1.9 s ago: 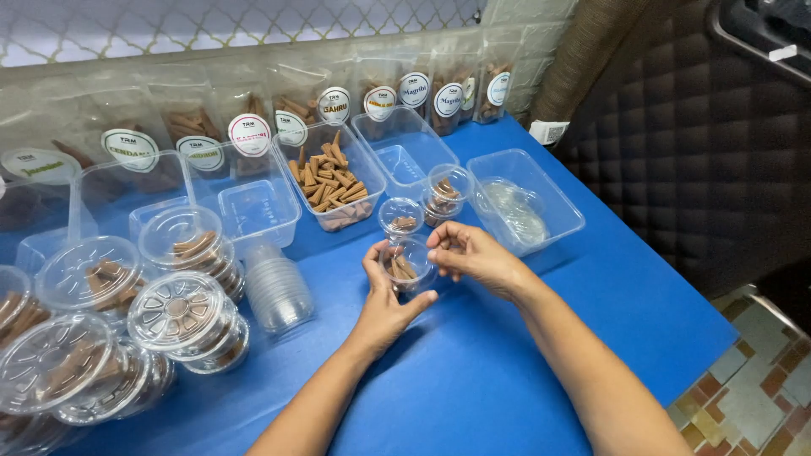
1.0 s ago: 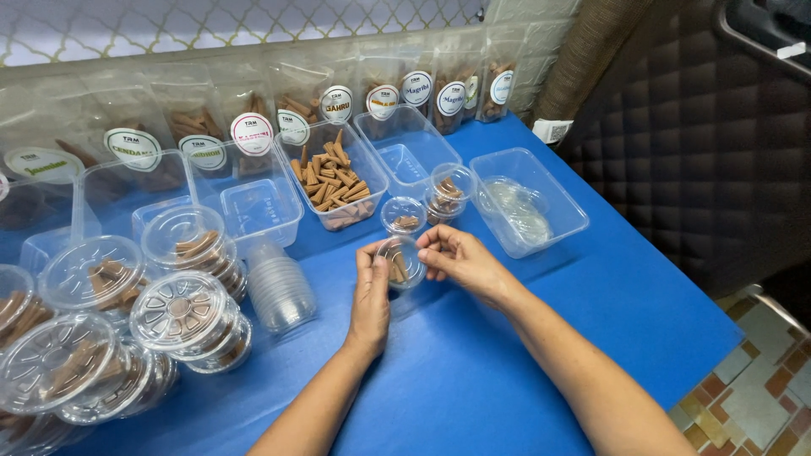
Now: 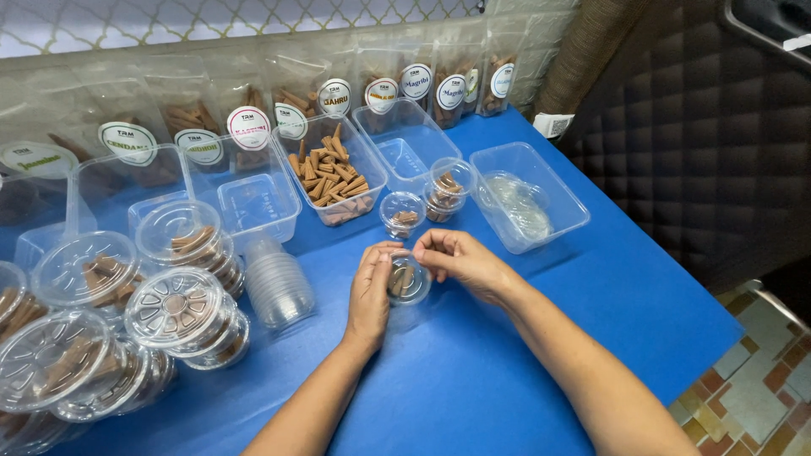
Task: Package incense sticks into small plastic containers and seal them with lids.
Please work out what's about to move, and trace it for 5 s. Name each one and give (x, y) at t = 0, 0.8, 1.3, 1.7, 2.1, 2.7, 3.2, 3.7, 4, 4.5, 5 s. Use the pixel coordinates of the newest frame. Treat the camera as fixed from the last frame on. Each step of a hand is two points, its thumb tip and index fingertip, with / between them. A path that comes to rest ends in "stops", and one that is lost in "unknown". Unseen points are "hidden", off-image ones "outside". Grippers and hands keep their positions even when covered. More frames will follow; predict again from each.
small lidded clear cup of incense cones: (405, 279) (398, 265) (404, 276) (408, 280) (402, 274) (415, 265) (421, 265) (425, 265) (425, 267) (420, 266) (419, 266)
left hand: (384, 253)/(405, 255) (375, 249)/(378, 240) (382, 249)/(393, 251) (384, 249)/(401, 252) (380, 248)/(396, 248) (416, 265)/(414, 233) (443, 288)/(415, 235) (446, 293)/(419, 238) (448, 294)/(423, 240) (433, 283)/(412, 233) (427, 280)/(411, 234)
right hand: (414, 255)/(415, 257) (415, 250)/(410, 229) (410, 250)/(408, 244) (414, 252)/(409, 244) (418, 265)/(413, 248) (432, 246)/(427, 237) (432, 252)/(429, 233) (439, 248)/(433, 233) (442, 249)/(437, 236) (439, 244)/(431, 235) (433, 246)/(427, 242)

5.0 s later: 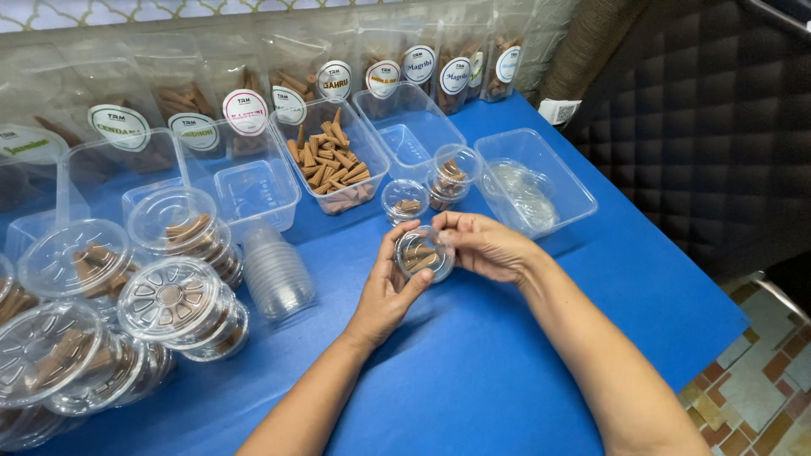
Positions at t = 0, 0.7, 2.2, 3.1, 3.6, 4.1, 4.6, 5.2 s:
small lidded clear cup of incense cones: (423, 256) (413, 249) (401, 242) (467, 188) (470, 190) (398, 255) (411, 265) (418, 271)
left hand: (433, 270)/(416, 223) (431, 264)/(399, 219) (370, 240)/(378, 213) (384, 251)/(373, 221) (393, 255)/(384, 222) (389, 244)/(388, 230) (408, 248)/(402, 239) (411, 249)/(412, 246)
right hand: (438, 236)/(432, 231) (433, 234)/(423, 223) (401, 281)/(407, 191) (447, 230)/(490, 141) (450, 227)/(496, 136) (395, 294)/(401, 207) (414, 246)/(415, 238) (421, 240)/(421, 247)

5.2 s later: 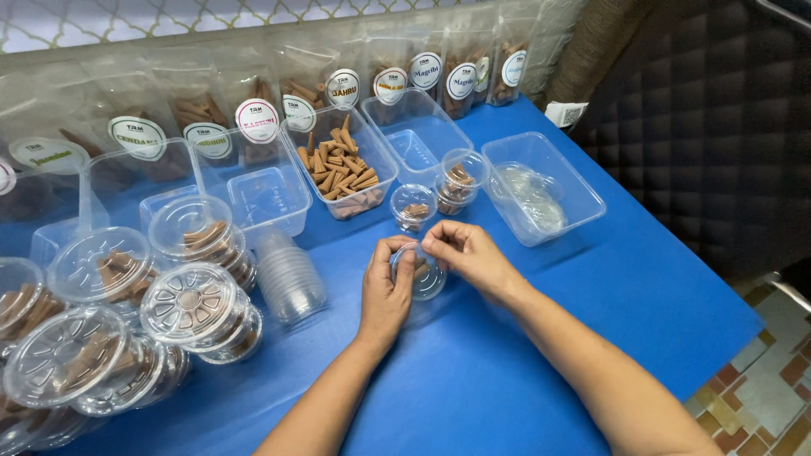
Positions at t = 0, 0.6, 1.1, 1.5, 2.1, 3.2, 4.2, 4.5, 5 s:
small lidded clear cup of incense cones: (419, 272) (414, 269) (399, 264) (393, 261) (386, 258) (393, 252) (492, 151) (477, 152) (472, 151)
left hand: (412, 251)/(414, 248) (389, 244)/(408, 236) (373, 240)/(388, 235) (362, 239)/(379, 233) (357, 238)/(374, 231) (361, 246)/(373, 228) (363, 247)/(359, 228) stops
right hand: (423, 242)/(423, 249) (422, 240)/(425, 237) (420, 243)/(411, 230) (410, 254)/(407, 232) (400, 276)/(396, 228) (395, 281)/(398, 236) (482, 172)/(537, 121) (469, 172)/(517, 121) (462, 178)/(515, 126)

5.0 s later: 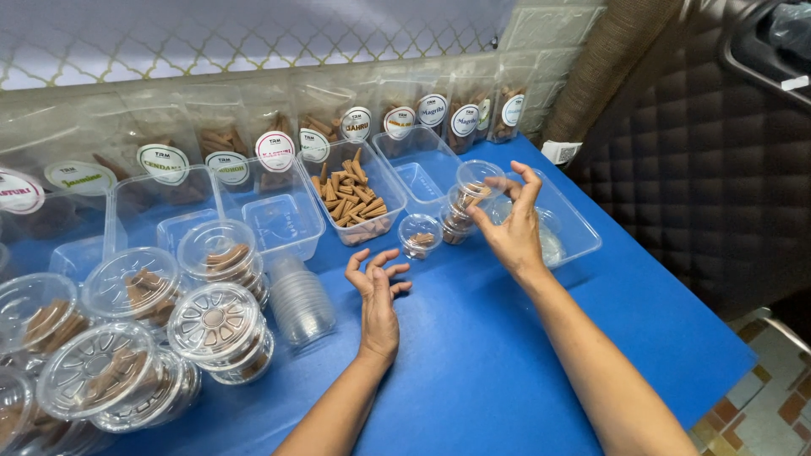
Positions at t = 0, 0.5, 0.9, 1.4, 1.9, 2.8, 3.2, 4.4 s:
small open clear plastic cup: hidden hidden hidden (302, 300) (315, 308) (347, 302) (401, 290) (381, 268)
left hand: (374, 268)/(369, 252) (375, 269)/(370, 253) (413, 304)/(404, 282) (395, 314)/(386, 315) (359, 327)/(355, 322) (404, 325)/(394, 294) (424, 322)/(375, 265) (403, 281)/(359, 256)
right hand: (466, 209)/(515, 163) (493, 227)/(562, 193) (360, 300)/(352, 285) (316, 297)/(321, 289) (329, 306)/(334, 305) (352, 281)/(344, 273) (407, 271)/(403, 266) (389, 207)/(389, 209)

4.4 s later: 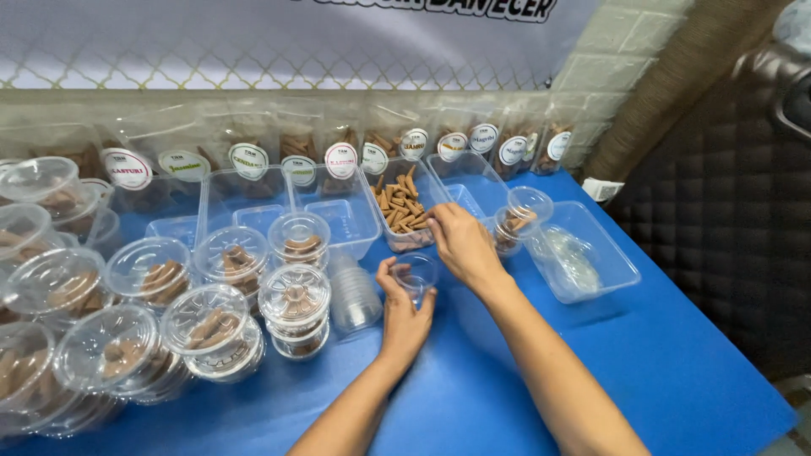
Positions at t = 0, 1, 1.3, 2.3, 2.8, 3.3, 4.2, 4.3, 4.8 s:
brown incense cone: hidden hidden hidden (408, 203) (411, 240) (414, 278) stops
right hand: (429, 219)/(428, 221) (380, 205)/(394, 220) (376, 193)/(385, 193) (412, 216)/(408, 203) (409, 265)/(407, 263) (412, 208)/(418, 215) (388, 217)/(392, 243) (392, 218)/(396, 245) (429, 237)/(426, 239)

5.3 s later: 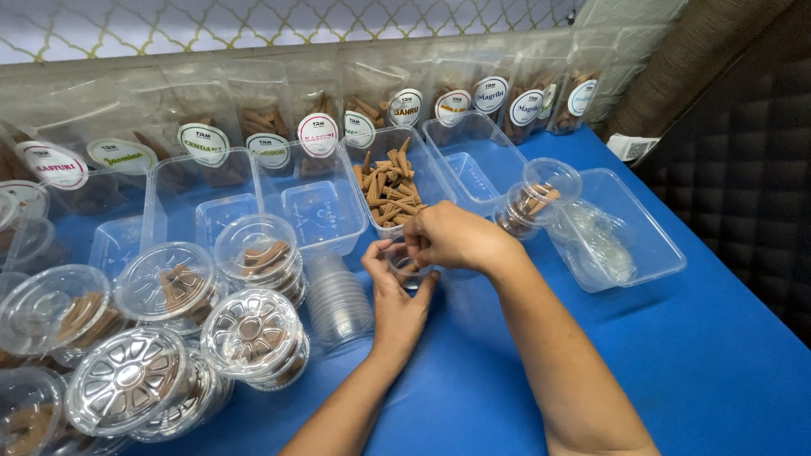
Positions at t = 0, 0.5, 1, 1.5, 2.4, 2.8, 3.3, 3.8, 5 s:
right hand: (416, 262)/(419, 258) (394, 185)/(403, 212) (379, 204)/(392, 229) (420, 210)/(419, 199) (423, 219)/(417, 221) (399, 195)/(411, 214) (392, 205)/(403, 221) (391, 201)/(404, 212) (410, 268)/(408, 261)

